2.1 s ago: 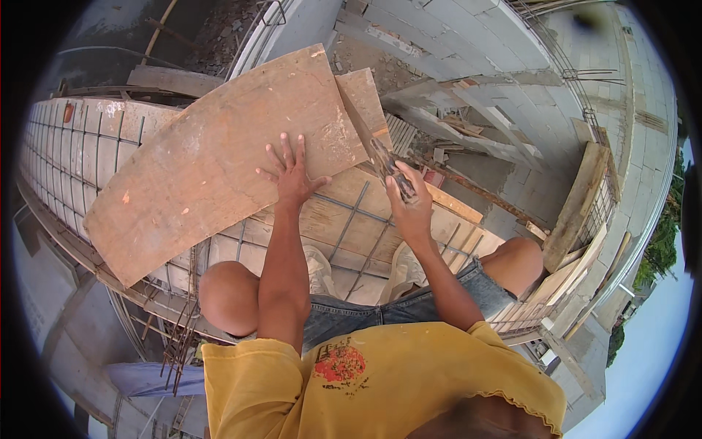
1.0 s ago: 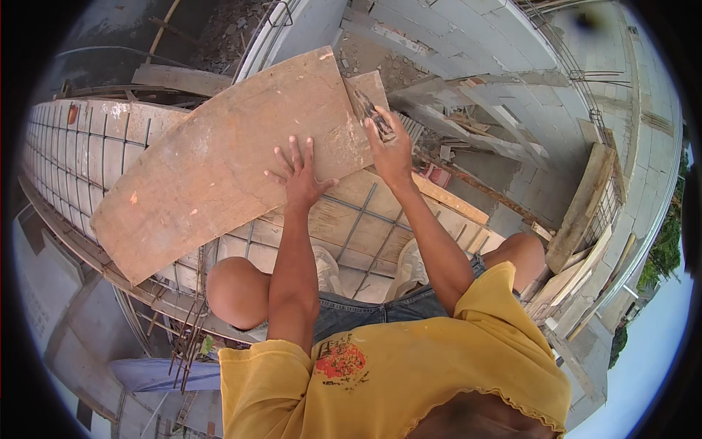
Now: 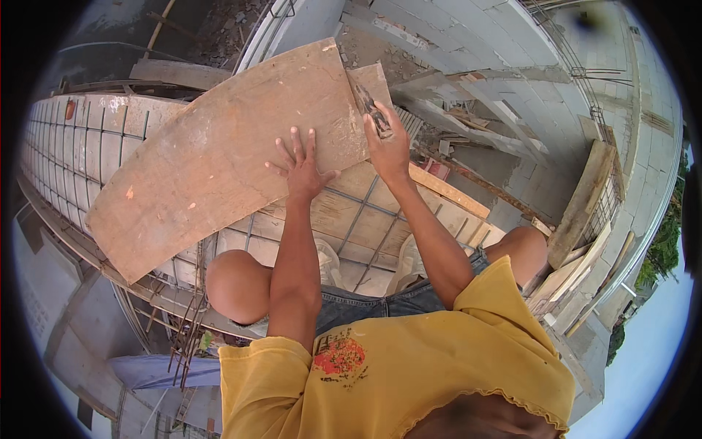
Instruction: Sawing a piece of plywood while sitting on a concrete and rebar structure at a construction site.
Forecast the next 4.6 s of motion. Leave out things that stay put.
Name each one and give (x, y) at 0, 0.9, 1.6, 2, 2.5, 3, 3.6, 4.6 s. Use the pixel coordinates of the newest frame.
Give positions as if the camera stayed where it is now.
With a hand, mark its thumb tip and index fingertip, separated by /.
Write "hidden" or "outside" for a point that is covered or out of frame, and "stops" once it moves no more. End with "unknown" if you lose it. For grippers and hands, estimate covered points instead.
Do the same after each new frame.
hand saw: (370, 110) (384, 160) (374, 127) (379, 116) (394, 188) (381, 168) (401, 210) (401, 212)
right hand: (372, 131)/(383, 114) (402, 204)/(410, 187) (379, 153)/(388, 135) (380, 139)/(388, 124) (417, 235)/(424, 217) (404, 206)/(406, 193) (428, 268)/(433, 250) (425, 267)/(430, 249)

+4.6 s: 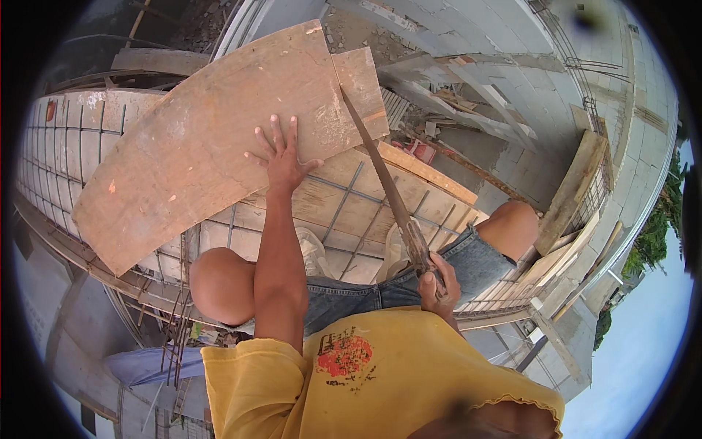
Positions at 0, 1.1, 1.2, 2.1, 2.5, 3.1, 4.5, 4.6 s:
hand saw: (397, 202) (395, 150) (391, 139) (394, 201) (384, 177) (401, 206) (370, 143) (400, 209)
right hand: (419, 260)/(425, 242) (414, 195)/(419, 179) (405, 165)/(410, 150) (416, 257)/(422, 238) (405, 223)/(411, 204) (427, 263)/(432, 246) (379, 169)/(385, 154) (424, 264)/(429, 248)

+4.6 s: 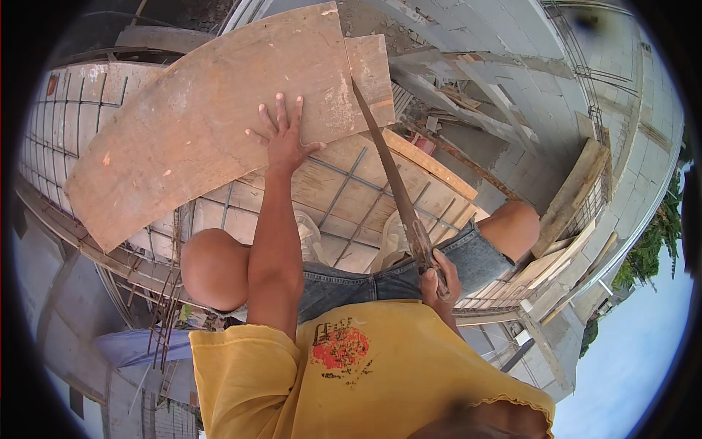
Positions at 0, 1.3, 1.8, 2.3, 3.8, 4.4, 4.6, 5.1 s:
hand saw: (401, 198) (394, 192) (390, 188) (377, 84) (390, 158) (384, 114) (384, 150) (382, 142)
plywood sheet: (224, 119) (216, 120) (216, 121) hidden (205, 126) (231, 113) (229, 115) (225, 121)
right hand: (423, 255)/(428, 239) (415, 248)/(421, 229) (412, 247)/(418, 230) (379, 86)/(388, 75) (415, 204)/(419, 186) (389, 137)/(398, 121) (397, 184)/(404, 166) (392, 173)/(400, 155)

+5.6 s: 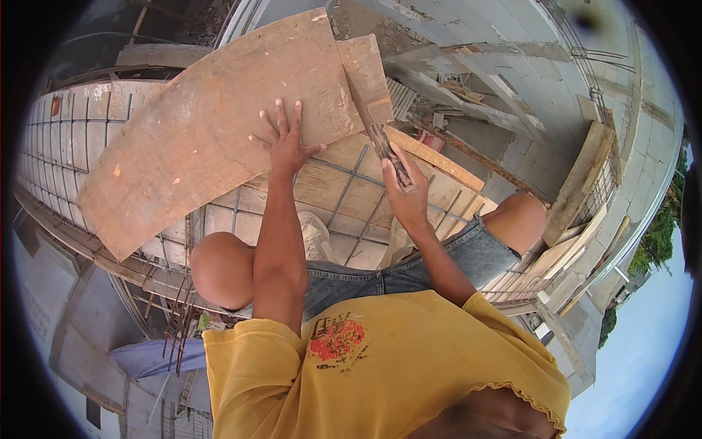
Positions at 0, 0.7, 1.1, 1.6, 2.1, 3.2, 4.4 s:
hand saw: (377, 134) (396, 192) (388, 176) (380, 157) (389, 167) (394, 165) (371, 116)
left hand: (325, 149)/(300, 103) (318, 151)/(292, 104) (322, 153)/(298, 106) (322, 153)/(296, 108) (321, 152)/(298, 107) (320, 150)/(294, 104) (325, 168)/(306, 120)
right hand: (385, 162)/(393, 144) (417, 243)/(425, 222) (404, 218)/(412, 197) (394, 190)/(402, 170) (405, 207)/(413, 188) (414, 204)/(420, 186) (372, 133)/(380, 115)

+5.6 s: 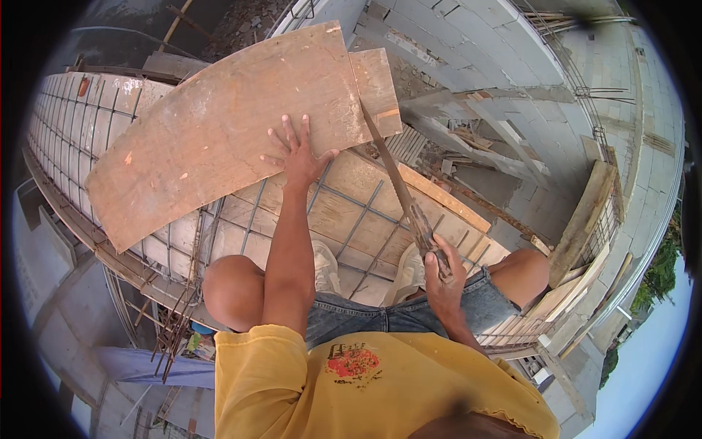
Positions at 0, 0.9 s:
hand saw: (408, 203) (391, 121)
right hand: (429, 256)/(438, 236) (394, 126)/(400, 117)

